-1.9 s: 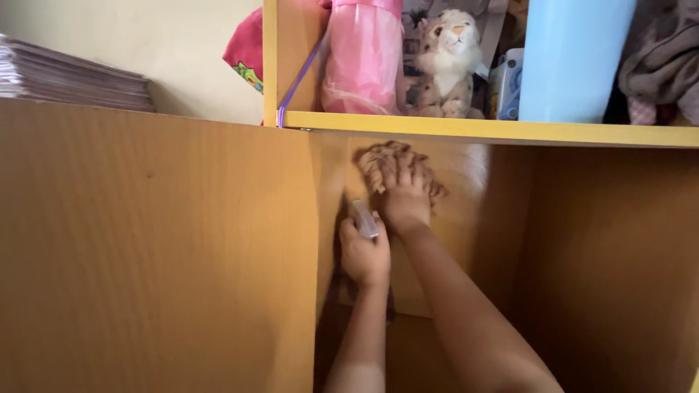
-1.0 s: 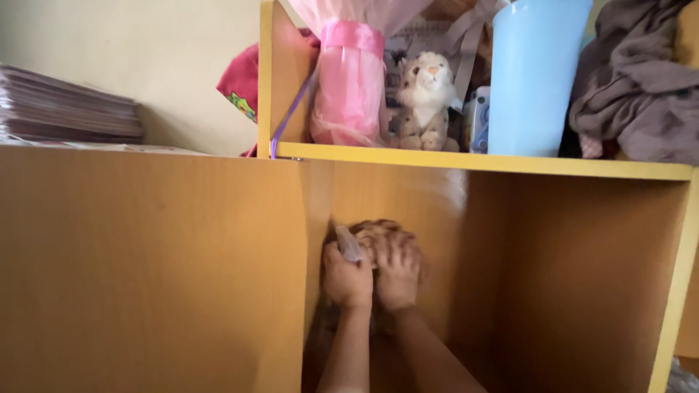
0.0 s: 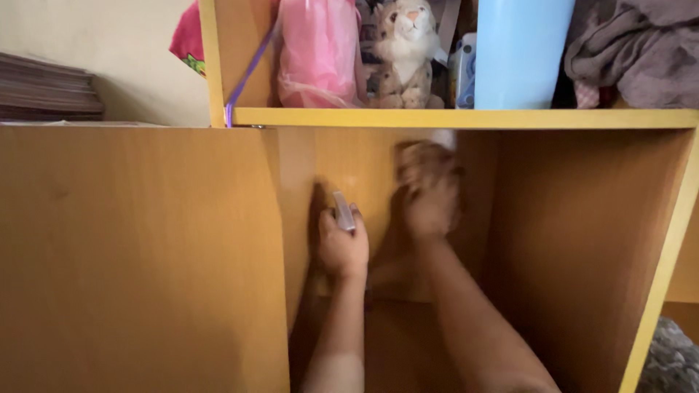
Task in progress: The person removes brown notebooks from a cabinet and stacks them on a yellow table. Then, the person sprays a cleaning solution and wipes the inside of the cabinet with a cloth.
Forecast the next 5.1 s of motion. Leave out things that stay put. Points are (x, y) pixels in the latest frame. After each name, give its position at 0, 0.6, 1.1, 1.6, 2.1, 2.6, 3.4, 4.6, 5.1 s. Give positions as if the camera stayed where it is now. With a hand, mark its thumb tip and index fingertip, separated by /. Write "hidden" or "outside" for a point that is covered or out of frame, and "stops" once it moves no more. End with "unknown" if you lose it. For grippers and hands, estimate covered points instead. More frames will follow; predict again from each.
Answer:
clear spray bottle with purple liquid: (352, 246) (382, 289) (364, 301) (363, 326) (349, 338) (341, 355) (368, 373) outside (345, 386)
tan cleaning cloth: (427, 172) (456, 264) (381, 250) (387, 264) (320, 226) (311, 246) (292, 205) (304, 200) (298, 210)
left hand: (354, 205)/(333, 210) (375, 225)/(360, 232) (353, 227)/(326, 232) (355, 242)/(324, 240) (352, 254)/(313, 238) (340, 281)/(305, 272) (367, 285)/(321, 281) (357, 280)/(311, 275) (346, 278)/(302, 269)
right hand: (410, 187)/(426, 155) (425, 271)/(442, 254) (355, 269)/(358, 232) (359, 273)/(371, 239) (312, 253)/(308, 231) (305, 278)/(299, 262) (298, 278)/(294, 264) (289, 276)/(290, 262) (270, 286)/(275, 270)

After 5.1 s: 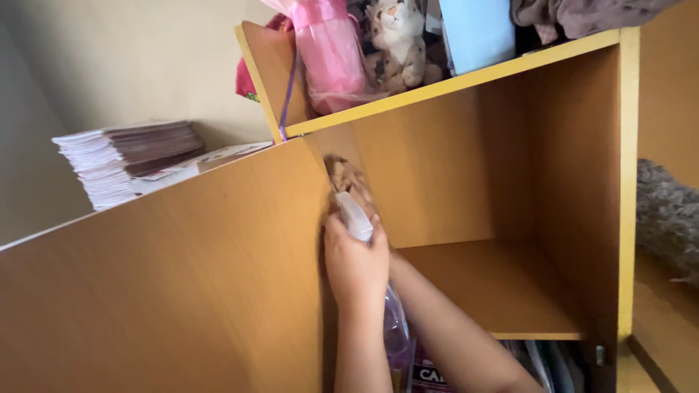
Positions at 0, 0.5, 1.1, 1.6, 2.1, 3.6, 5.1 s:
clear spray bottle with purple liquid: (386, 290) (382, 293) (377, 295) (378, 290) (393, 301) outside (465, 263)
tan cleaning cloth: (347, 181) (346, 178) (381, 235) (342, 154) hidden (518, 353) (494, 201)
left hand: (376, 218)/(346, 216) (369, 223)/(344, 227) (366, 223)/(341, 223) (370, 219)/(343, 216) (383, 227)/(353, 225) (475, 346)/(458, 348) (458, 193)/(445, 196)
right hand: (336, 239)/(339, 229) (338, 198)/(339, 181) (356, 233)/(344, 235) (345, 149)/(350, 139) (359, 244)/(356, 238) (488, 368)/(492, 330) (494, 214)/(504, 178)

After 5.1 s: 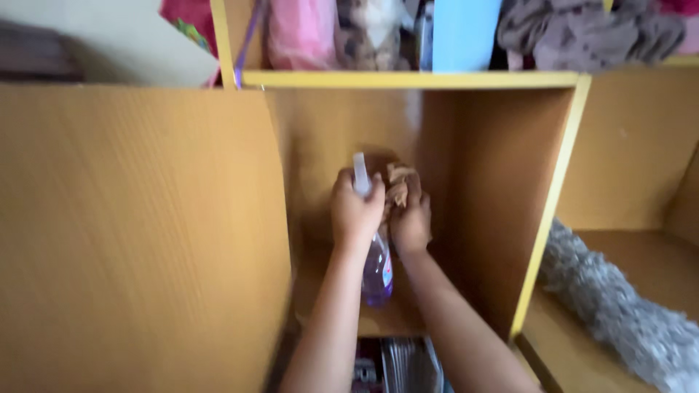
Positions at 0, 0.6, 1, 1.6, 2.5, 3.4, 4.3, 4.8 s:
clear spray bottle with purple liquid: (374, 240) (353, 212) (350, 215) (349, 208) (345, 210) (330, 194) (326, 200) (322, 202)
tan cleaning cloth: (401, 192) (385, 160) (386, 166) (358, 162) (400, 149) (350, 122) (330, 124) (356, 118)
left hand: (378, 174)/(365, 175) (357, 165)/(345, 162) (350, 167)/(341, 169) (349, 167)/(327, 163) (351, 170)/(326, 160) (338, 162)/(315, 153) (332, 169)/(311, 163) (329, 167)/(306, 162)
right hand: (399, 204)/(412, 173) (374, 179)/(386, 151) (370, 185)/(390, 155) (349, 179)/(348, 154) (390, 164)/(406, 139) (343, 139)/(350, 112) (320, 146)/(319, 113) (335, 136)/(345, 101)

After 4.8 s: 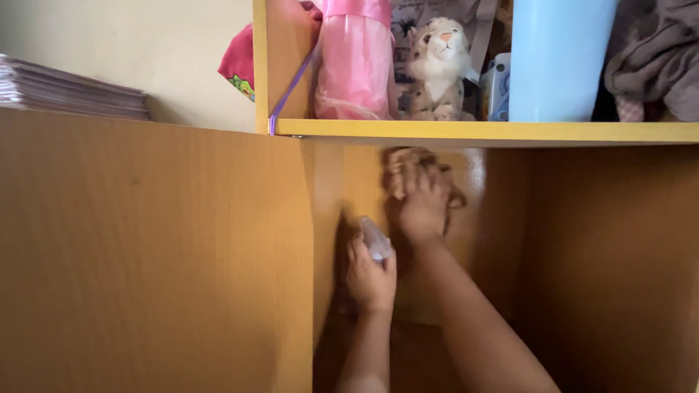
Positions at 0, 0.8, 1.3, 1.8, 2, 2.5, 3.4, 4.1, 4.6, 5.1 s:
clear spray bottle with purple liquid: (377, 281) (381, 283) (410, 374) outside outside hidden hidden hidden hidden hidden
tan cleaning cloth: (421, 181) (424, 278) (460, 376) outside outside outside outside outside outside outside
left hand: (388, 239)/(361, 229) (392, 245)/(365, 231) (414, 293)/(392, 284) outside outside outside unknown
right hand: (395, 199)/(409, 162) (417, 287)/(411, 264) (422, 386)/(424, 357) outside outside outside outside outside outside outside

